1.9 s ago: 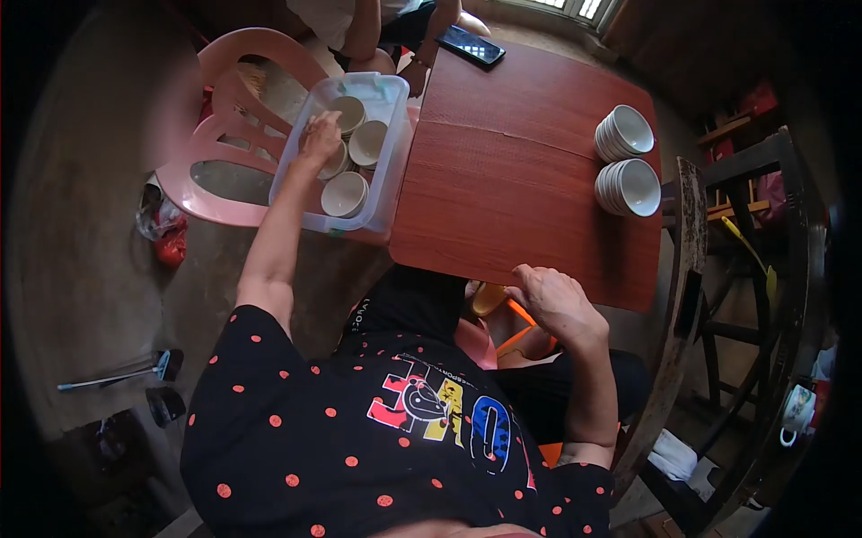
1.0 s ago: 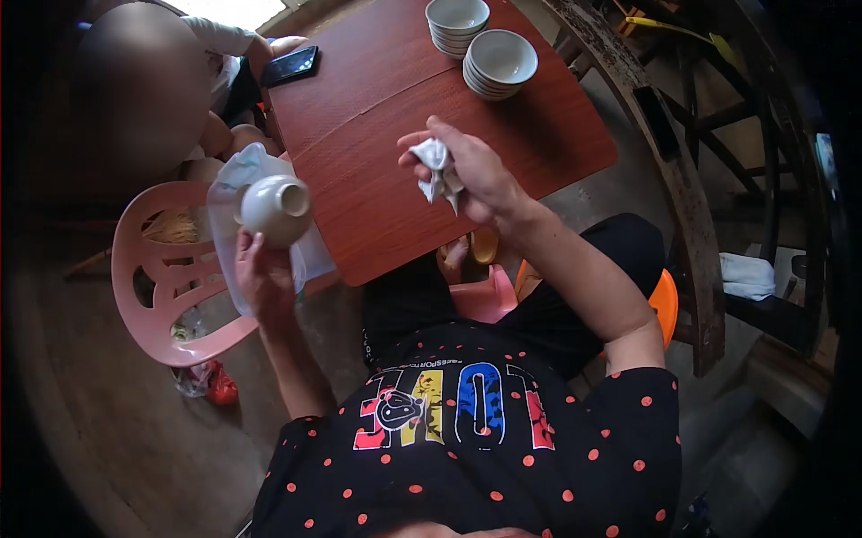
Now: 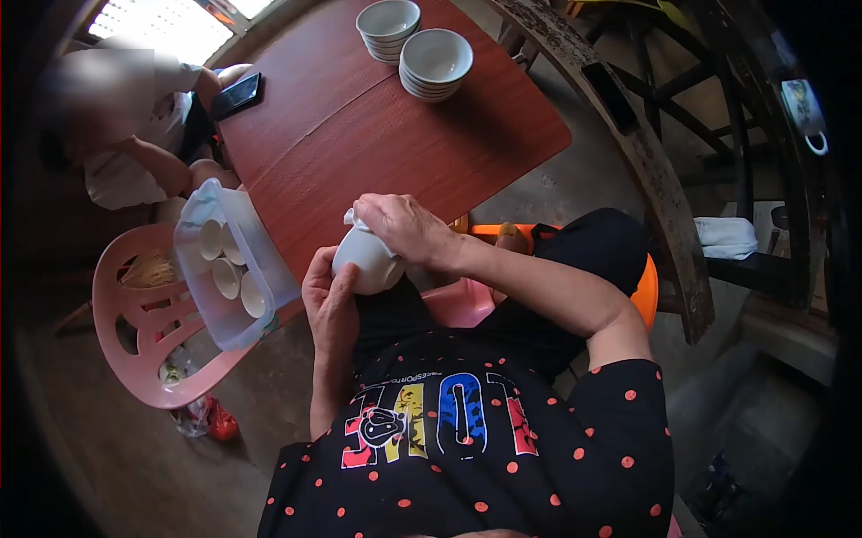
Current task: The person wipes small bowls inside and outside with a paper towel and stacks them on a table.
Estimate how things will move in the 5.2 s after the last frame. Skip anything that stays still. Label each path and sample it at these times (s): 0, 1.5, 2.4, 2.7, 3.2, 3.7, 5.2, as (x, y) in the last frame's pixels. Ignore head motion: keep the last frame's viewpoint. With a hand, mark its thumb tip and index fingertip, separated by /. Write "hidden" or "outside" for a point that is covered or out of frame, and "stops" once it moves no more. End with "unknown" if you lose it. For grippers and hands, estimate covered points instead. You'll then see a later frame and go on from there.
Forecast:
small white bowl: (366, 260) (344, 274) (361, 261) (354, 275) (350, 282) (341, 274) (362, 289)
white paper towel: (356, 219) (354, 242) (351, 230) (347, 263) (343, 264) (346, 235) (344, 274)
left hand: (347, 264)/(348, 250) (305, 268)/(317, 270) (356, 271)/(355, 266) (378, 271)/(364, 263) (365, 288)/(353, 283) (320, 293)/(324, 279) (386, 304)/(379, 282)
right hand: (357, 222)/(364, 223) (346, 205)/(348, 250) (333, 214)/(361, 234) (339, 252)/(342, 245) (330, 262)/(343, 248) (335, 207)/(351, 246) (338, 266)/(340, 259)

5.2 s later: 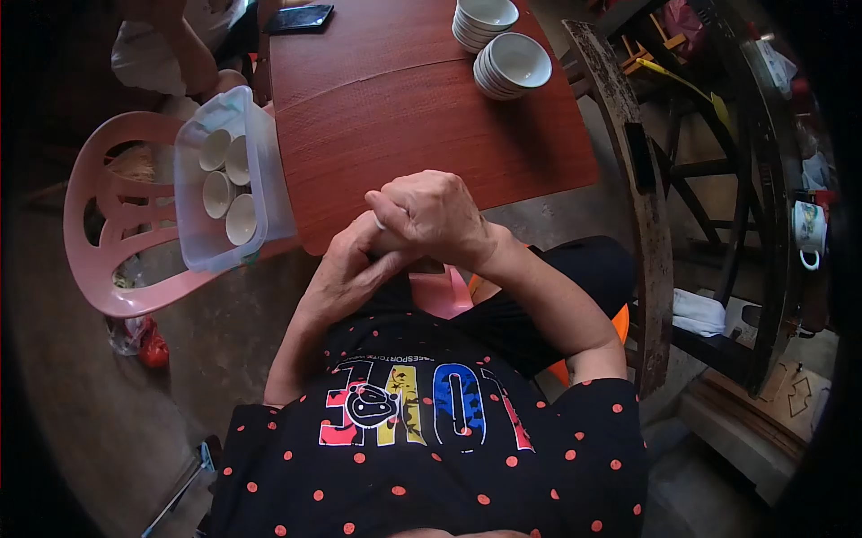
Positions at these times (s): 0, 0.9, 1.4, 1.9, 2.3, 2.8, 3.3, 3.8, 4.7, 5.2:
small white bowl: (391, 243) (384, 224) (377, 233) (378, 221) (370, 213) (389, 212) (396, 227) (378, 220) (374, 240) (375, 209)
white paper towel: (379, 222) (417, 187) (371, 218) (411, 185) (414, 188) (430, 204) (412, 189) (424, 194) (409, 184) (400, 178)
left hand: (409, 266)/(407, 242) (363, 253)/(367, 216) (400, 247)/(375, 232) (361, 231)/(360, 214) (344, 225)/(345, 209) (485, 351)/(526, 293) (393, 243)/(389, 231) (353, 229)/(359, 217) (394, 240)/(381, 234) (351, 220)/(349, 201)
right hand: (376, 211)/(379, 205) (411, 147)/(410, 185) (373, 210)/(385, 208) (416, 154)/(405, 200) (407, 153)/(404, 197) (411, 163)/(391, 183) (412, 157)/(413, 200) (407, 162)/(399, 197) (360, 210)/(380, 210) (402, 147)/(393, 188)

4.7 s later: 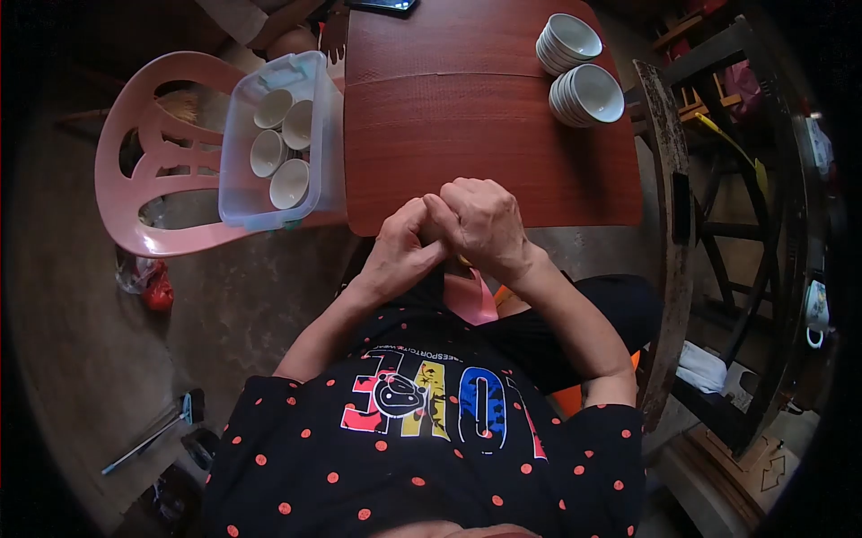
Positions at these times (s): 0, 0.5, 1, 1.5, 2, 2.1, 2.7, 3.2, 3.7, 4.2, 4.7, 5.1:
small white bowl: (438, 234) (449, 204) (439, 213) (436, 216) (433, 215) (431, 196) (431, 221) (430, 226) (440, 204) (432, 206) (434, 205) (439, 203)
white paper towel: (484, 188) (478, 180) (467, 186) (440, 194) (436, 192) (469, 171) (434, 204) (428, 213) (468, 177) stops
left hand: (456, 239)/(444, 230) (425, 210)/(423, 190) (425, 215)/(412, 208) (433, 221)/(422, 214) (430, 217)/(422, 210) (403, 192)/(397, 184) (440, 220)/(431, 212) (442, 226)/(435, 217) (411, 188)/(414, 178) (409, 190)/(407, 189) (411, 191)/(409, 189) (422, 202)/(420, 185)
right hand: (432, 202)/(451, 207) (488, 151)/(468, 188) (477, 160)/(457, 198) (440, 177)/(440, 188) (431, 189)/(439, 184) (477, 142)/(453, 182) (427, 193)/(441, 197) (435, 202)/(435, 190) (475, 150)/(458, 184) (473, 154)/(449, 192) (460, 165)/(448, 188) (475, 150)/(456, 186)

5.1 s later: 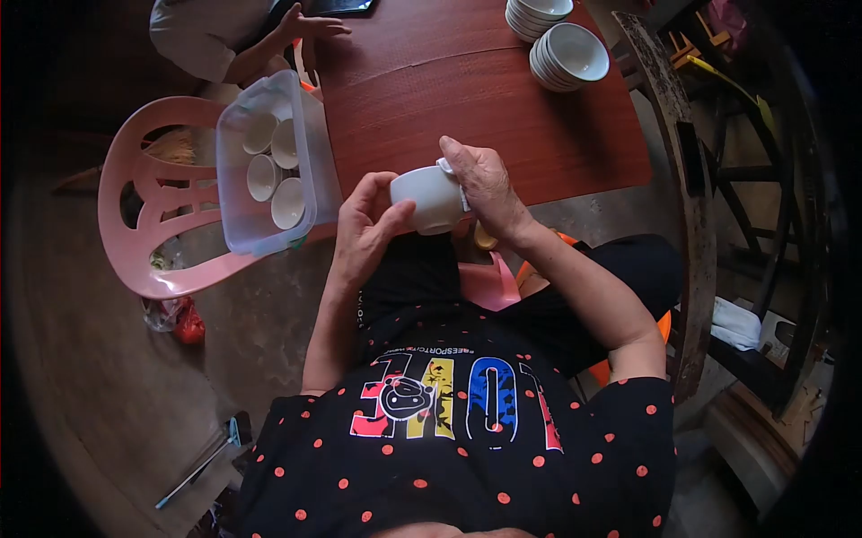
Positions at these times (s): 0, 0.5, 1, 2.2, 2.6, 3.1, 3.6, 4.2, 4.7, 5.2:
small white bowl: (427, 199) (433, 214) (440, 213) (417, 226) (419, 235) (429, 205) (413, 209) (415, 219) (429, 218) (426, 227)
white paper towel: (447, 168) (441, 182) (452, 175) (438, 201) (433, 205) (444, 176) (432, 179) (415, 201) (445, 189) (439, 200)
left hand: (409, 201)/(404, 184) (430, 221)/(411, 168) (434, 234)/(415, 189) (383, 219)/(386, 220) (422, 227)/(409, 237) (389, 208)/(395, 191) (399, 212)/(388, 207) (433, 226)/(419, 213) (414, 225)/(412, 217) (421, 232)/(416, 222)
right hand: (452, 137)/(442, 177) (437, 156)/(446, 191) (448, 147)/(461, 190) (444, 187)/(436, 204) (409, 203)/(413, 204) (446, 148)/(438, 184) (433, 152)/(435, 189) (420, 193)/(419, 184) (439, 158)/(451, 199) (434, 184)/(446, 204)

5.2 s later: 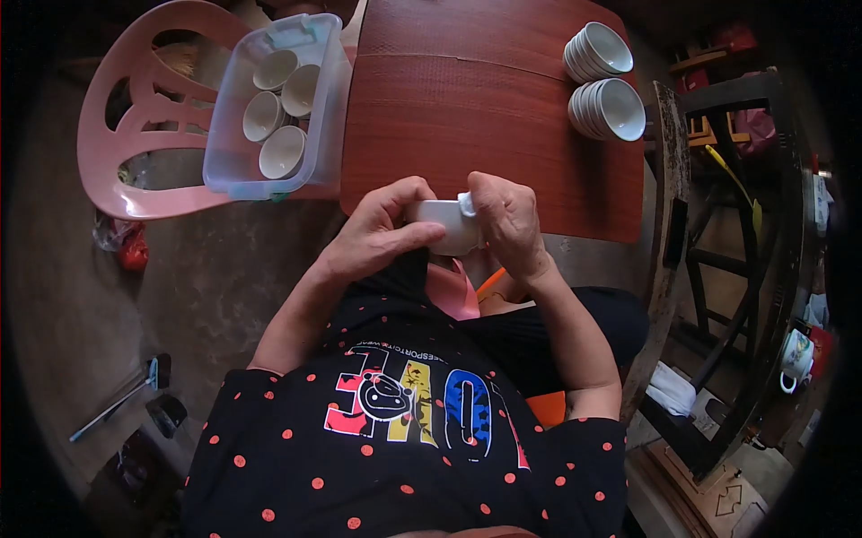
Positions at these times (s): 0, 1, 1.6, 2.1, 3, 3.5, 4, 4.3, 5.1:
small white bowl: (444, 226) (456, 215) (463, 209) (459, 235) (446, 212) (441, 219) (453, 191) (453, 199) (455, 199)
white paper towel: (466, 203) (501, 200) (507, 187) (459, 206) (484, 195) (448, 191) (492, 179) (498, 202) (501, 205)
left hand: (440, 230)/(433, 218) (427, 217)/(425, 203) (432, 217)/(437, 195) (458, 218)/(453, 217) (403, 171)/(423, 185) (407, 175)/(420, 187) (380, 145)/(427, 156) (401, 163)/(418, 166) (406, 132)/(395, 87)
right hand: (470, 187)/(469, 209) (508, 204)/(498, 202) (525, 158)/(490, 192) (463, 197)/(466, 203) (511, 176)/(466, 201) (467, 169)/(446, 194) (499, 151)/(466, 162) (493, 161)/(471, 166) (488, 162)/(466, 166)

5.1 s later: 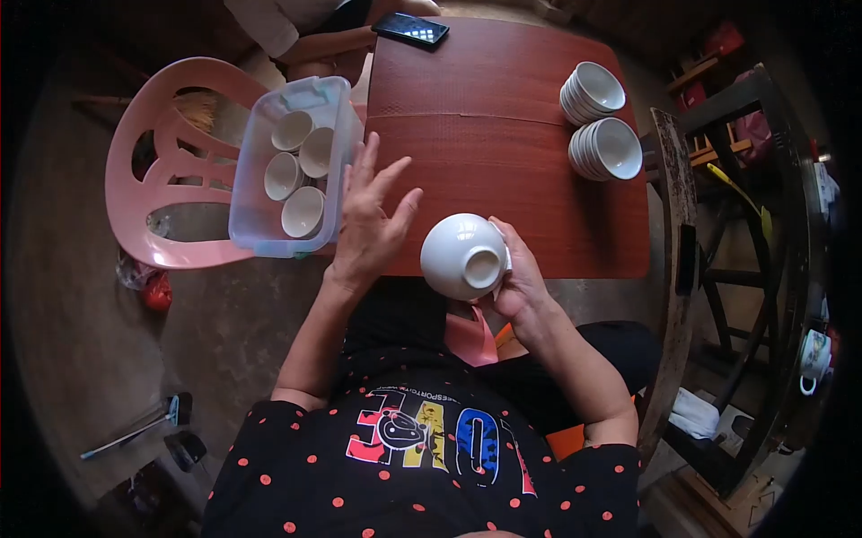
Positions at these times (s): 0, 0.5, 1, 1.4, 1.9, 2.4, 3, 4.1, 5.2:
small white bowl: (463, 256) (470, 252) (480, 242) (479, 253) (475, 262) (472, 258) (469, 257) (498, 247) (478, 262)
left hand: (414, 197)/(401, 155) (578, 360)/(648, 301) (445, 375)/(437, 369) (495, 282)/(500, 250) (508, 280)/(515, 257) (492, 256)/(510, 253) (507, 275)/(512, 250) (288, 131)/(346, 105) (397, 220)/(417, 191)
right hand: (493, 218)/(472, 223) (499, 227)/(487, 234) (513, 210)/(495, 212) (506, 218)/(489, 222) (504, 224)/(485, 230) (503, 218)/(485, 228) (501, 216)/(483, 225) (520, 206)/(495, 211) (499, 219)/(476, 226)

